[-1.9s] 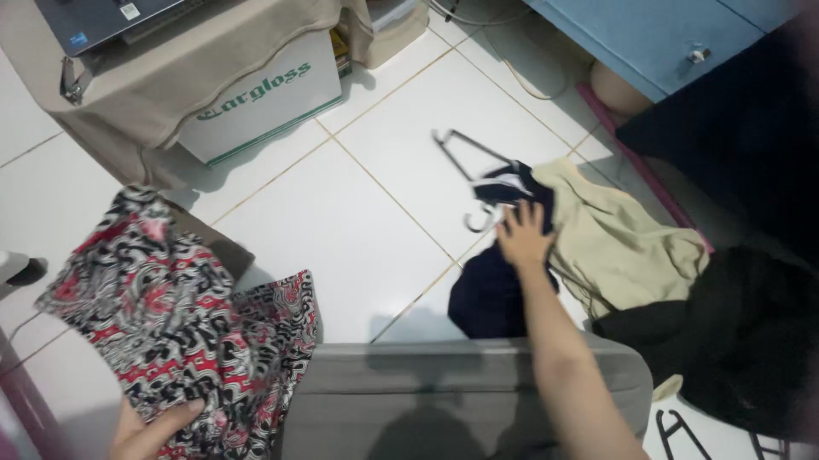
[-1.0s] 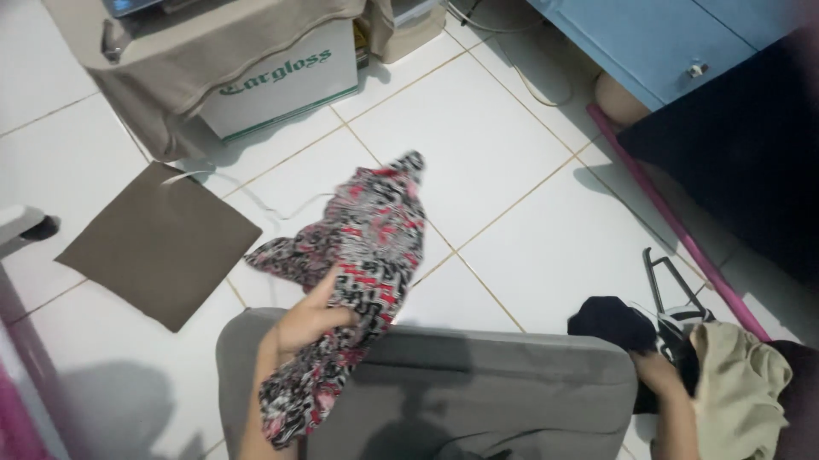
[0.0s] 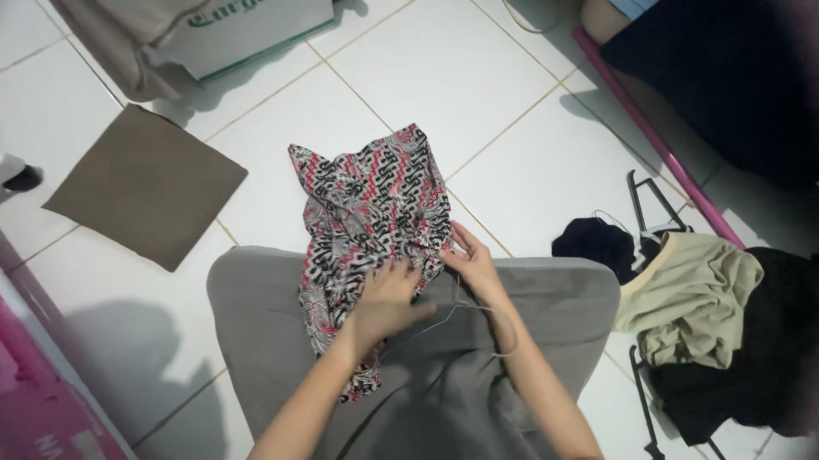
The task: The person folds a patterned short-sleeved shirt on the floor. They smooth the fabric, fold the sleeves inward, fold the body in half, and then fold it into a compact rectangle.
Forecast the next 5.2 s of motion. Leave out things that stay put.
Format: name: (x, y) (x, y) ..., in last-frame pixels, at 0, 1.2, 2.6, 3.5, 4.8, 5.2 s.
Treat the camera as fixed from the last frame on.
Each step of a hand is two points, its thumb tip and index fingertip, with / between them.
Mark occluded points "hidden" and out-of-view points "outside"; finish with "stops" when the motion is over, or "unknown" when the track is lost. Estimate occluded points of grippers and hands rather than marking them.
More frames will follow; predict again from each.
red, black and white patterned shorts: (369, 236) (362, 221) (362, 221) (362, 221) (373, 233) (417, 227)
thin white string: (467, 310) (445, 250) (503, 158) (590, 141) (617, 134) (617, 134)
left hand: (425, 309)/(417, 251) (434, 144)/(434, 144) (413, 274)/(397, 280) (406, 280)/(394, 279) (407, 328)/(399, 278) (345, 324)/(354, 272)
right hand: (440, 254)/(449, 221) (434, 284)/(437, 258) (506, 233)/(486, 215) (615, 151)/(604, 153) (436, 270)/(415, 257) (581, 233)/(538, 209)

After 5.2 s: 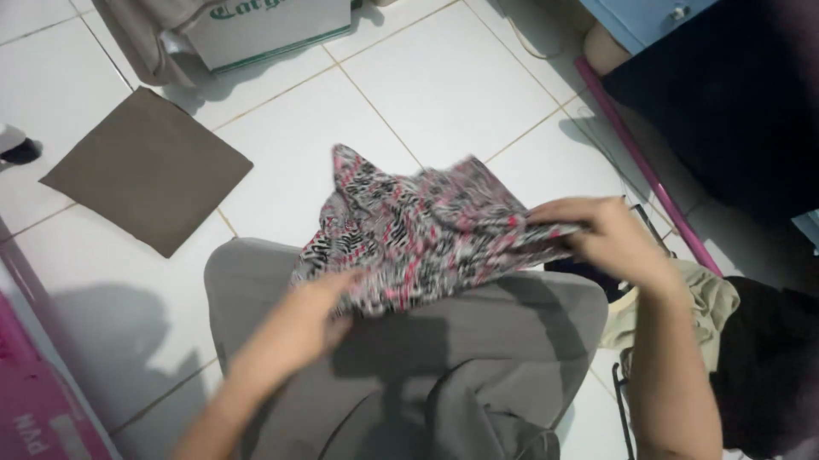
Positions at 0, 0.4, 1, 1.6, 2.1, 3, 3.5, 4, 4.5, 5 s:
red, black and white patterned shorts: (416, 236) (486, 240) (483, 119) (431, 149) (435, 147) (488, 91) (406, 167) (405, 171) (403, 171) (430, 193)
left hand: (348, 325)/(358, 275) (274, 222)/(315, 187) unknown
right hand: (572, 244)/(534, 222) (719, 194)/(689, 163) (817, 47)/(812, 19) (651, 114)/(625, 97) (620, 79)/(609, 46) (609, 164)/(606, 138) (358, 264)/(364, 256) (521, 202)/(545, 194) (547, 260)/(548, 263) (594, 216)/(588, 215)

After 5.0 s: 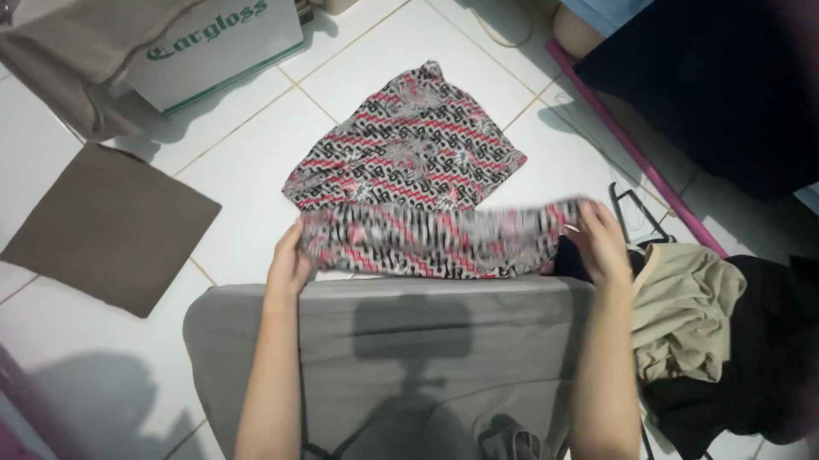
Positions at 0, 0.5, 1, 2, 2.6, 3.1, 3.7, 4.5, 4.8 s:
red, black and white patterned shorts: (416, 192) (405, 190) (410, 191) (400, 191) (409, 192) (401, 202) (399, 202) (399, 226) (401, 232)
left hand: (303, 221)/(314, 219) (306, 229)/(296, 222) (316, 235)/(306, 224) (312, 237)/(304, 232) (321, 221)/(297, 204) (312, 225)/(300, 204) (283, 190)/(283, 189) (285, 225)/(286, 220) (300, 255)/(296, 248)
right hand: (585, 206)/(579, 204) (521, 215)/(528, 197) (533, 221)/(529, 199) (548, 216)/(560, 202) (540, 211)/(544, 202) (495, 243)/(496, 246) (510, 152)/(505, 142) (505, 224)/(501, 218) (507, 240)/(501, 231)

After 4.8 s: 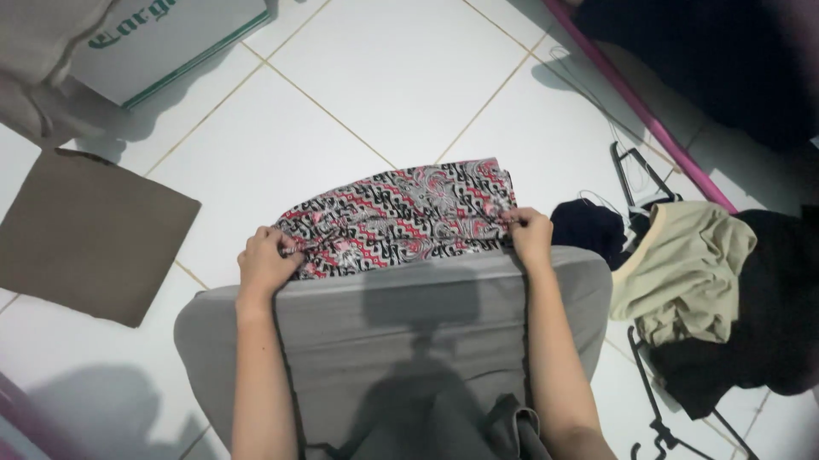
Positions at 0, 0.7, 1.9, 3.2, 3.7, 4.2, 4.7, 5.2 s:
red, black and white patterned shorts: (399, 224) (382, 233) (392, 227) (392, 227) (391, 229) (467, 216) (452, 221) (434, 238)
left hand: (294, 257)/(289, 250) (488, 204)/(485, 177) (490, 195)/(488, 168) (488, 172)/(490, 165) (492, 184)/(492, 172) (362, 220)/(357, 208) (349, 241)/(332, 213) (318, 220)/(316, 222)
right hand: (514, 221)/(507, 212) (503, 213)/(501, 204) (499, 204)/(495, 195) (493, 182)/(504, 165) (500, 181)/(500, 169) (588, 140)/(594, 134) (606, 151)/(610, 145) (577, 190)/(580, 184)

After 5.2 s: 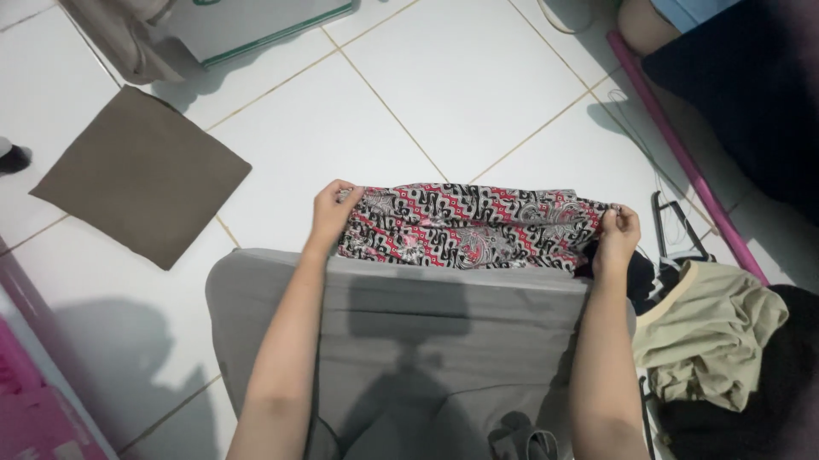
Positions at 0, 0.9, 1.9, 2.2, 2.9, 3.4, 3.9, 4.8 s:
red, black and white patterned shorts: (467, 230) (468, 229) (459, 216) (463, 222) (480, 163) (485, 162) (424, 165) (424, 158)
left hand: (363, 192)/(360, 194) (361, 218)/(352, 208) (347, 174)/(349, 182) (366, 193)/(347, 187) (328, 117)/(303, 112) (292, 119)/(293, 126) (315, 133)/(304, 124) (376, 187)/(369, 158)
right hand: (610, 209)/(614, 203) (595, 211)/(601, 208) (592, 203)/(597, 200) (591, 203)/(594, 200) (731, 108)/(736, 107) (714, 88)/(714, 92) (526, 87)/(551, 73) (510, 188)/(525, 172)

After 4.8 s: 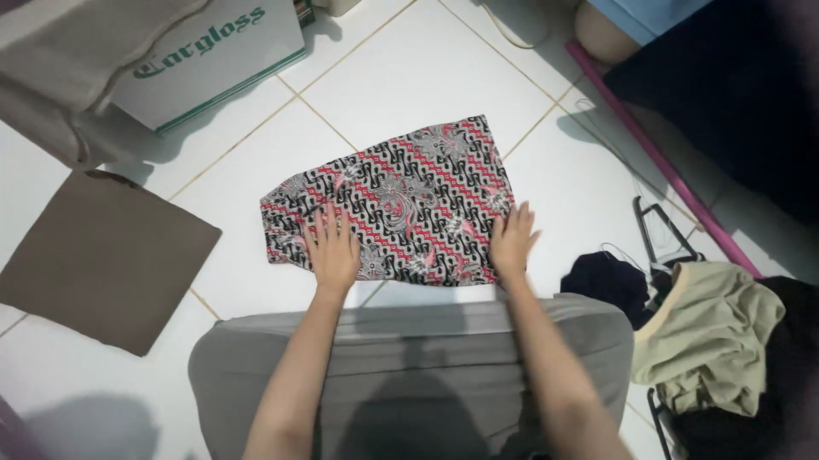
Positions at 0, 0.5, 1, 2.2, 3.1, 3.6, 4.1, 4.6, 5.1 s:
red, black and white patterned shorts: (397, 207) (397, 207) (397, 207) (397, 207) (406, 212) (399, 221) (401, 218) (395, 218) (406, 223)
left hand: (358, 238)/(347, 209) (316, 274)/(298, 245) (264, 316)/(238, 315) (430, 380)/(431, 363) (302, 238)/(306, 241) (297, 241)/(289, 248) (293, 243)/(292, 248) (297, 244)/(262, 258) (383, 265)/(366, 229)
right hand: (496, 221)/(510, 203) (531, 248)/(552, 235) (502, 308)/(513, 303) (453, 341)/(450, 337) (517, 265)/(514, 258) (514, 269)/(527, 261) (539, 250)/(535, 252) (500, 263)/(520, 236) (379, 253)/(379, 225)

